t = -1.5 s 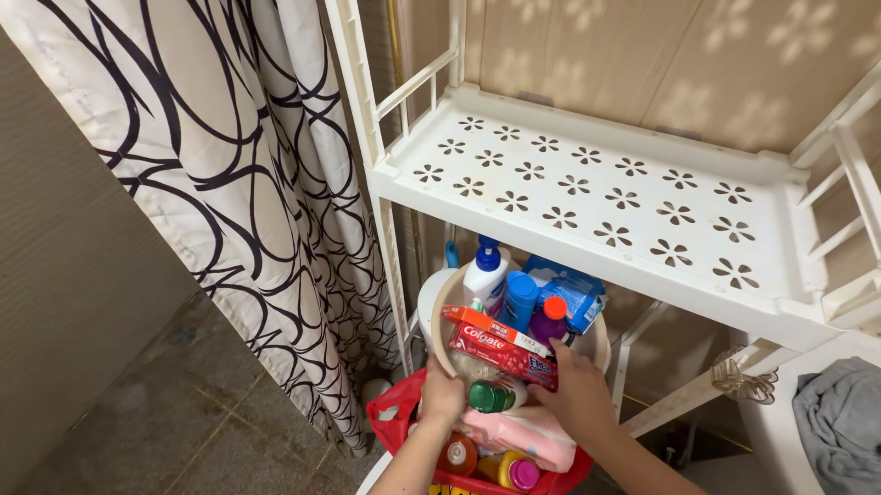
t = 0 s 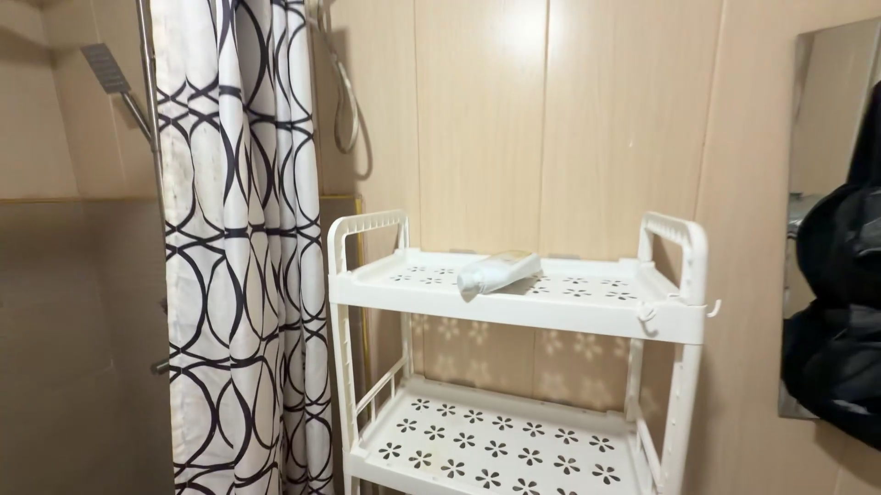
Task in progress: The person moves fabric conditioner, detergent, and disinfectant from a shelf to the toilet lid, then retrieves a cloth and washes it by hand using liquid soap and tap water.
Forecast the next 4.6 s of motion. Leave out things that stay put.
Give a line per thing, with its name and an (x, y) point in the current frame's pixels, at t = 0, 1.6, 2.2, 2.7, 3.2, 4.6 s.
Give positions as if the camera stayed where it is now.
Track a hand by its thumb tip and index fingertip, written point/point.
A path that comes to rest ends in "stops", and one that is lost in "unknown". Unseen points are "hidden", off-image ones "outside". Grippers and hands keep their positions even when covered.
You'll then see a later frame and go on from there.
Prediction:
large white plastic bottle: (498, 272) hidden outside outside outside outside

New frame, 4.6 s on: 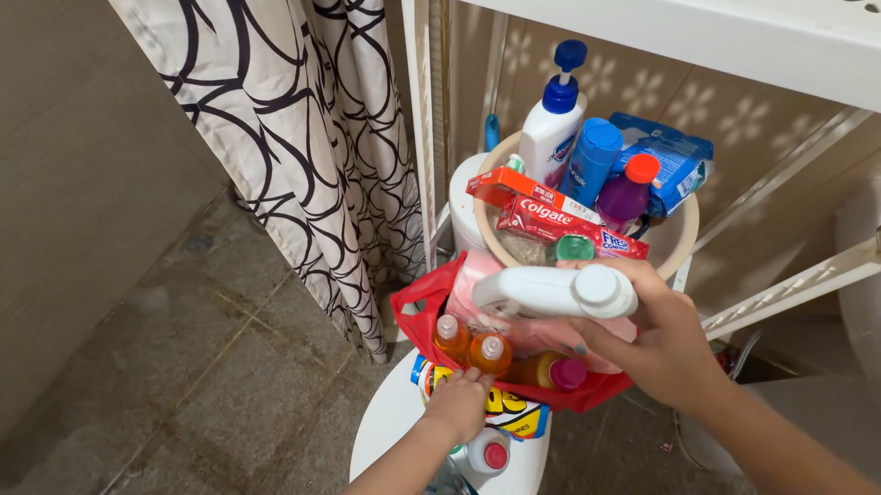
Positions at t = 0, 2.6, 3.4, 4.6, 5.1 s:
large white plastic bottle: (551, 293) hidden hidden (561, 300) (529, 364)
round beige basket of toiletries: (585, 220) (585, 220) (585, 220) (555, 272) (563, 265)
blue plastic packet: (666, 162) (666, 162) (666, 162) (717, 200) (666, 217)
left hand: (475, 411)/(487, 381) (527, 387)/(536, 378) (475, 401)/(479, 380) (465, 265)/(461, 221) (466, 246)/(462, 214)
right hand: (582, 331)/(585, 272) (526, 382)/(530, 343) (525, 426)/(529, 370) (691, 228)/(707, 215) (646, 260)/(673, 238)

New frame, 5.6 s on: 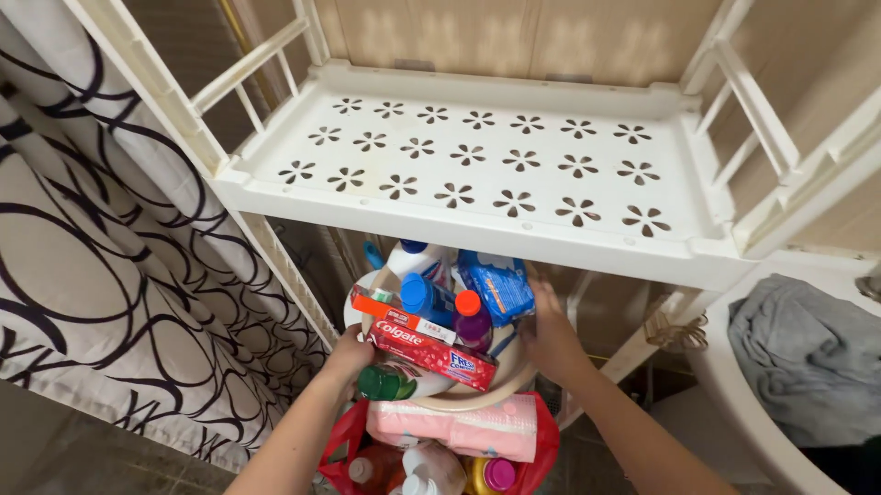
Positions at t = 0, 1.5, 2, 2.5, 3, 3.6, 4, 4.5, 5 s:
round beige basket of toiletries: (447, 344) (473, 319) stops
blue plastic packet: (497, 286) (516, 257) stops
red fabric bag of supplies: (443, 451) (443, 451) (442, 437) (465, 433) (463, 443) (486, 470) (510, 468) (505, 474) (499, 464)
left hand: (382, 345)/(374, 322) (398, 485)/(373, 469) (352, 450)/(320, 427) (371, 419)/(357, 410) (370, 360)/(378, 362) (470, 406)/(469, 400) (475, 409)/(482, 405) (493, 411)/(516, 406) (461, 396)/(481, 397)
right hand: (525, 323)/(536, 278) outside/(505, 488) (540, 436)/(548, 426) (584, 388)/(579, 388) (580, 371)/(586, 380) (540, 410)/(525, 408) (612, 401)/(598, 404) (506, 422)/(512, 407) (560, 406)/(554, 412)

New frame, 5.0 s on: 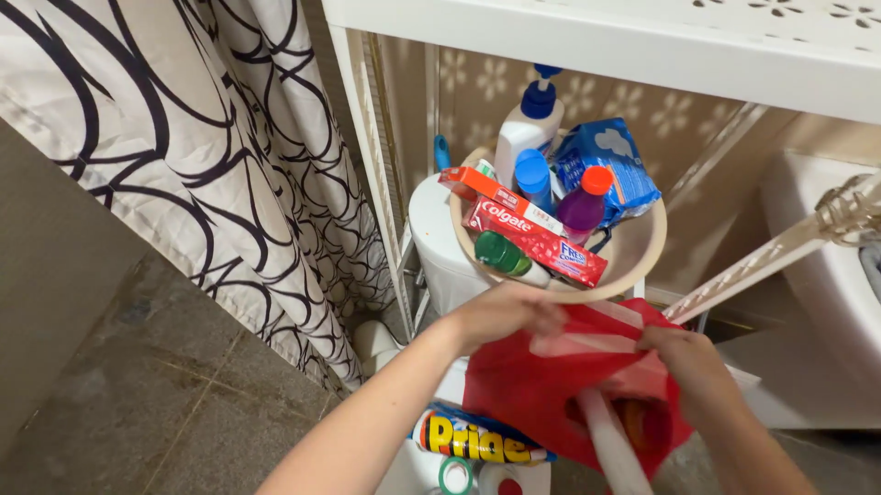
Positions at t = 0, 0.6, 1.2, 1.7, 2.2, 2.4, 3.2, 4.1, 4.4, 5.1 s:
red fabric bag of supplies: (578, 392) (579, 368) (599, 371) (663, 404) (692, 455) (681, 463) (601, 436) (639, 471) hidden hidden
dark grey cloth: hidden hidden (468, 339) (495, 373) (540, 427) (508, 439) (428, 406) (368, 374) (416, 289) hidden
left hand: (540, 319)/(560, 323) (482, 345)/(487, 343) (461, 324)/(458, 317) (630, 379)/(605, 339) (549, 346)/(533, 348) (511, 351)/(505, 350) (428, 328)/(427, 327) (414, 291)/(370, 314) (540, 188)/(550, 88) unknown
right hand: (645, 339)/(636, 347) (653, 344)/(640, 347) (656, 323)/(645, 332) (641, 336)/(628, 338) (666, 319)/(668, 325) (705, 312)/(712, 317) (649, 338)/(638, 324) (557, 391)/(555, 363) (543, 299)/(497, 187) unknown

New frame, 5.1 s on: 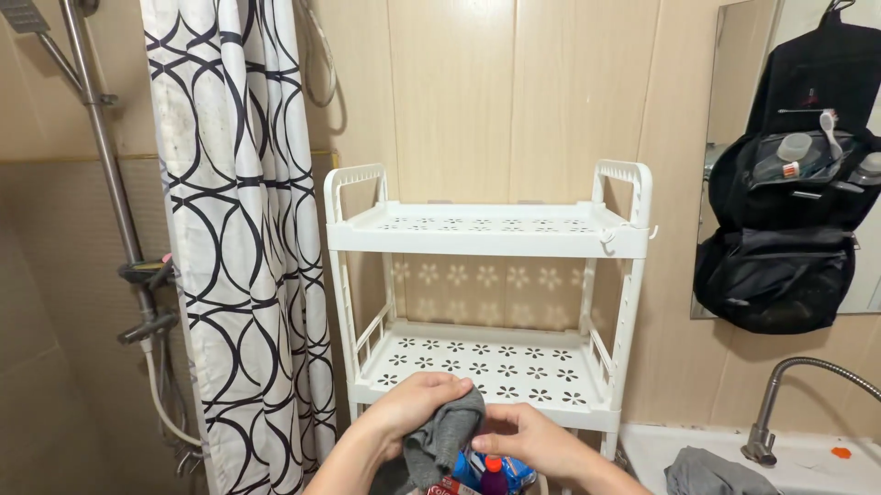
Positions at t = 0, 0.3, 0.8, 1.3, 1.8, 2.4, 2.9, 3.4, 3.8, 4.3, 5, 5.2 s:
dark grey cloth: (440, 437) (495, 424) (512, 460) (504, 451) (488, 412) (472, 403) (468, 431) (442, 456) outside (512, 491) (588, 420) (602, 475)
left hand: (467, 380)/(470, 401) (442, 346)/(455, 375) (467, 405)/(501, 419) (468, 417)/(466, 408) (449, 387)/(447, 352) (430, 360)/(452, 359) (446, 415)/(453, 390) (370, 440)/(415, 431) outside/(439, 489) outside/(486, 474) unknown
right hand: (482, 446)/(467, 435) (535, 387)/(535, 393) (538, 380)/(529, 387) (530, 395)/(523, 386) (524, 377)/(517, 348) (508, 348)/(502, 341) (500, 416)/(483, 413) (475, 411)/(482, 405) (488, 451)/(466, 465) (544, 467)/(531, 441) (598, 395)/(578, 379) (617, 411)/(600, 405)

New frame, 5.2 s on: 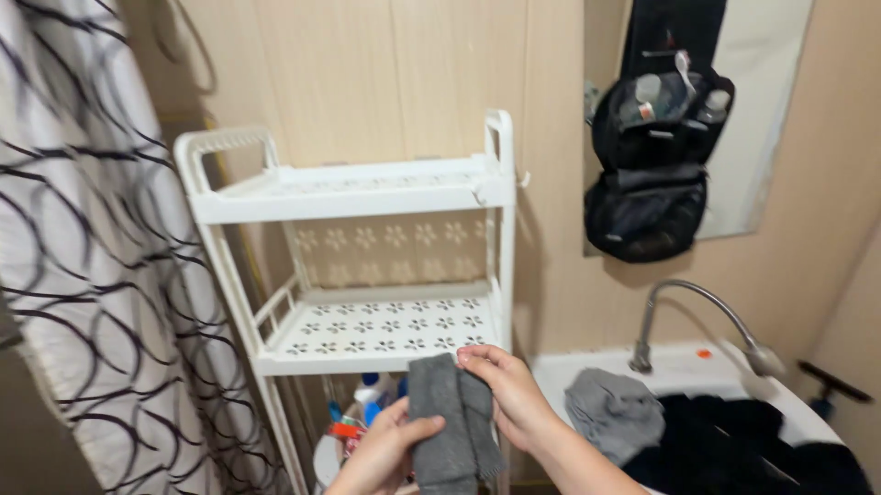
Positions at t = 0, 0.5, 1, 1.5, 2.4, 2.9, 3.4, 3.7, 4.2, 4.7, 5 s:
dark grey cloth: (452, 419) (375, 417) (294, 468) (299, 478) outside outside outside outside outside outside outside
purple bottle with orange cap: (385, 430) (385, 430) (385, 430) (400, 420) (365, 397) (115, 477) outside outside outside outside outside
left hand: (438, 419)/(444, 401) (347, 404)/(363, 391) (264, 457)/(285, 445) (274, 468)/(287, 457) outside/(245, 482) outside outside outside outside outside/(2, 445) outside/(11, 409)
right hand: (462, 361)/(453, 358) (459, 385)/(449, 378) (423, 407)/(419, 399) (398, 417)/(409, 400) (381, 374)/(387, 363) (178, 399)/(189, 392) outside outside (43, 417)/(61, 407) (55, 418)/(79, 409) (37, 399)/(61, 393)

